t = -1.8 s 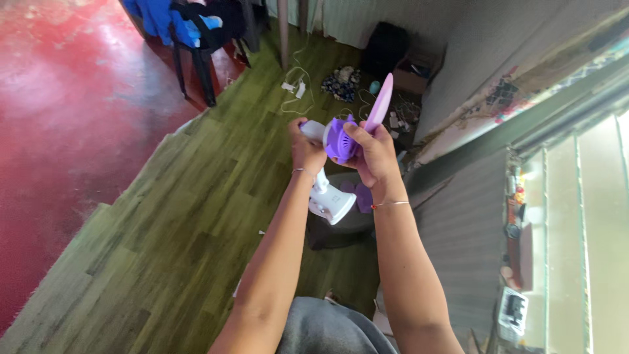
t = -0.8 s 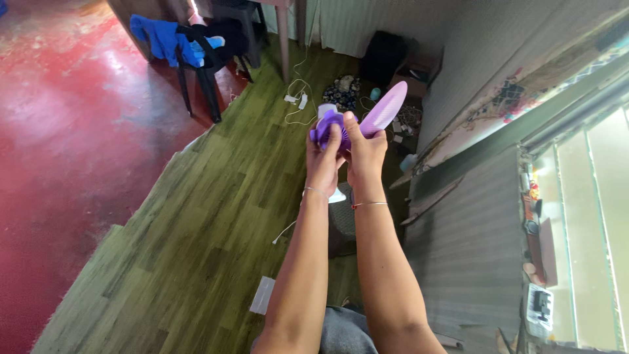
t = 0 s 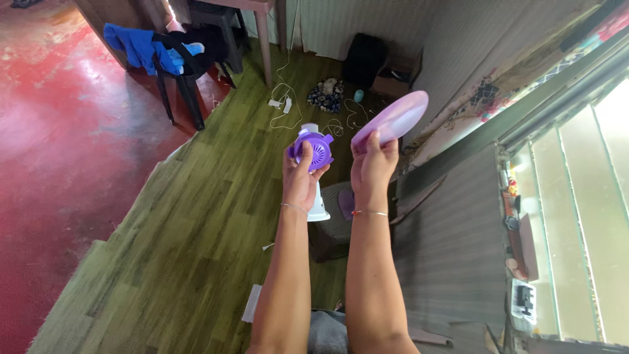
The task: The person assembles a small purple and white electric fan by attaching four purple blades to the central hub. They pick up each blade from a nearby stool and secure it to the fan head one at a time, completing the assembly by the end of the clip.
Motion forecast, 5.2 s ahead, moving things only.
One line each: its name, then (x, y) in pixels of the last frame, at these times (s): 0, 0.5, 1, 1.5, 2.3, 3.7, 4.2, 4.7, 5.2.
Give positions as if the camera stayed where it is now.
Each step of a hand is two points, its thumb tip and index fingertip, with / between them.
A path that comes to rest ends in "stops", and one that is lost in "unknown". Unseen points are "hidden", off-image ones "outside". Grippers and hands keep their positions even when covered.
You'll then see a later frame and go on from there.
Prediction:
purple and white fan body: (313, 154) (312, 154) (316, 153) (317, 151) (306, 147) (318, 124) (313, 120) (308, 120) (326, 121)
translucent purple fan blade: (391, 120) (380, 127) (380, 126) (377, 121) (365, 117) (361, 132) (349, 138) (340, 150) (329, 175)
left hand: (305, 143)/(305, 143) (304, 142)/(307, 139) (307, 140)/(311, 140) (310, 137)/(312, 137) (298, 135)/(299, 133) (331, 127)/(314, 104) (324, 127)/(313, 116) (324, 124)/(304, 104) (340, 137)/(315, 118)
right hand: (377, 129)/(378, 124) (361, 136)/(362, 131) (361, 136)/(362, 133) (357, 134)/(359, 132) (346, 131)/(352, 124) (369, 149)/(370, 115) (353, 156)/(362, 123) (336, 162)/(352, 133) (323, 133)/(333, 100)

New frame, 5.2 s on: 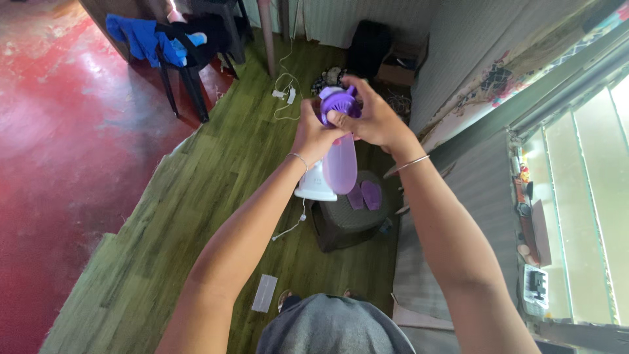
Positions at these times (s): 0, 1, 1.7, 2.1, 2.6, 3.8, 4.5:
purple and white fan body: (336, 108) (353, 103) (333, 120) (329, 133) (317, 149) (303, 167) (302, 176)
translucent purple fan blade: (340, 164) (333, 149) (309, 167) (308, 173) (305, 186) stops
left hand: (351, 125)/(324, 106) (332, 129)/(333, 133) (346, 134)/(330, 99) (346, 145)/(328, 120) (333, 157)/(313, 137) (314, 170)/(297, 160) (312, 180)/(298, 173)
right hand: (333, 120)/(343, 86) (348, 94)/(358, 77) (347, 110)/(344, 96) (350, 127)/(345, 110) (384, 140)/(380, 132) (368, 194)/(370, 186) (349, 208)/(364, 201)

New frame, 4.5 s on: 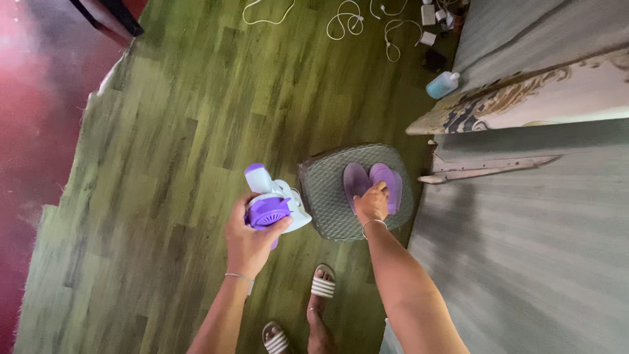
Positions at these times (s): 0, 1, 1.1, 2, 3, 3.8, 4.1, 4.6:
purple and white fan body: (270, 209) (250, 240) (247, 253) (190, 319) (189, 341) outside outside outside
translucent purple fan blade: (274, 242) (268, 290) (272, 304) outside outside outside outside outside
translucent purple fan blade: (356, 183) (370, 179) (374, 186) hidden hidden hidden hidden hidden
left hand: (289, 220)/(263, 198) (270, 252)/(236, 216) (268, 264)/(236, 224) (178, 346)/(185, 271) outside/(186, 289) outside/(157, 314) outside/(136, 300) outside/(130, 310)
right hand: (355, 197)/(378, 187) (371, 184)/(371, 184) (374, 190)/(376, 185) (342, 296)/(352, 289) (254, 285)/(255, 271) outside/(242, 306) unknown

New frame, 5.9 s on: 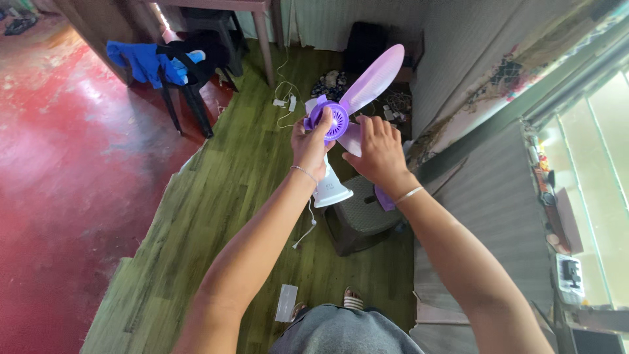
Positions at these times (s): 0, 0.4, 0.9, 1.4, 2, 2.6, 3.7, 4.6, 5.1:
purple and white fan body: (330, 126) (337, 130) (343, 109) (340, 111) (336, 119) (332, 136) (321, 167) (318, 180) (318, 169)
translucent purple fan blade: (354, 142) (380, 133) (375, 123) (353, 142) (336, 167) (303, 173) (297, 184) (295, 194) (294, 194)
translucent purple fan blade: (374, 79) (375, 65) (397, 55) (395, 93) (376, 128) (357, 157) (344, 177) (337, 187) (341, 179)
translucent purple fan blade: (384, 198) (384, 198) (384, 198) (384, 198) (384, 198) (384, 198) (384, 198) (377, 200) (377, 167)
left hand: (328, 113)/(317, 116) (337, 120)/(326, 119) (358, 129)/(335, 101) (356, 120)/(326, 104) (346, 131)/(324, 109) (360, 141)/(318, 115) (337, 174)/(314, 157) (331, 187)/(311, 172) (334, 175)/(310, 160)
right hand: (346, 158)/(360, 117) (365, 147)/(370, 124) (360, 130)/(374, 114) (338, 139)/(355, 129) (375, 126)/(380, 105) (366, 148)/(362, 139) (387, 194)/(388, 191) (382, 205)/(383, 203) (383, 174)/(390, 161)

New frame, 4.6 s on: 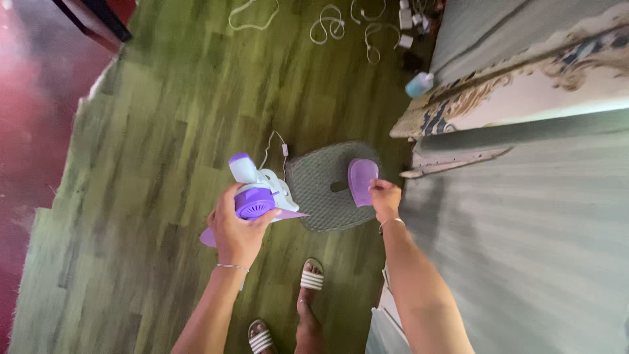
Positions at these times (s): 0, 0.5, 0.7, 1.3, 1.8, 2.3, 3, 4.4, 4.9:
purple and white fan body: (257, 200) (240, 218) (237, 238) (186, 274) (155, 327) (172, 353) outside outside outside
translucent purple fan blade: (208, 236) (186, 275) (178, 308) outside outside outside outside outside outside
translucent purple fan blade: (289, 214) (286, 237) (294, 263) (301, 299) (276, 344) outside outside outside outside
translucent purple fan blade: (363, 181) (368, 174) (377, 179) (368, 251) hidden hidden hidden hidden hidden
left hand: (279, 212)/(245, 184) (272, 229)/(222, 198) (273, 249)/(212, 212) (246, 295)/(153, 235) outside/(124, 276) outside/(131, 293) outside/(120, 315) outside unknown
right hand: (369, 186)/(371, 183) (376, 182)/(392, 157) (381, 190)/(383, 154) (378, 211)/(394, 170) (173, 312)/(396, 88) unknown

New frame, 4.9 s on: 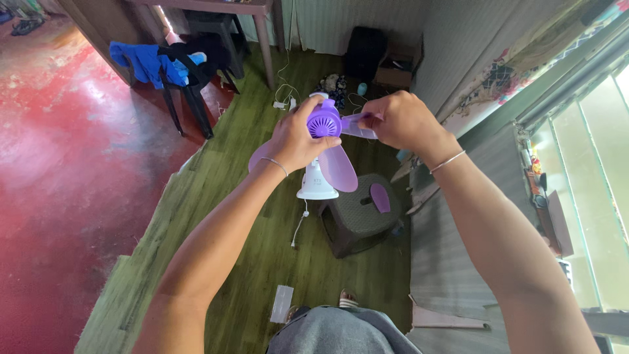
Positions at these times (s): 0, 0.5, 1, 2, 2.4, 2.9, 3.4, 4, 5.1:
purple and white fan body: (323, 126) (328, 126) (326, 136) (340, 130) (337, 140) (336, 142) (336, 142) (330, 153) (320, 171)
translucent purple fan blade: (261, 155) (259, 152) (248, 152) (293, 88) (291, 91) (292, 90) (304, 92) (307, 108) (301, 142)
translucent purple fan blade: (338, 168) (336, 167) (320, 182) (311, 147) (275, 159) (271, 161) (290, 146) (297, 156) (301, 168)
translucent purple fan blade: (361, 125) (363, 129) (358, 155) (352, 168) (343, 174) (337, 179) (335, 174) (328, 175) hidden
translucent purple fan blade: (380, 198) (380, 198) (380, 198) (380, 198) (380, 198) (380, 198) (380, 198) (380, 198) (370, 209)
left hand: (339, 143)/(322, 97) (341, 145)/(330, 95) (334, 159)/(322, 99) (315, 123)/(285, 105) (313, 107)/(309, 107) (317, 112)/(301, 109) (343, 176)/(322, 123) (340, 172)/(309, 138) (331, 177)/(307, 162)
right hand: (361, 123)/(364, 117) (374, 125)/(373, 124) (340, 147)/(351, 114) (343, 134)/(346, 117) (340, 144)/(344, 121) (338, 146)/(342, 127) (337, 150)/(345, 134) (329, 162)/(337, 149) (377, 209)/(381, 207)

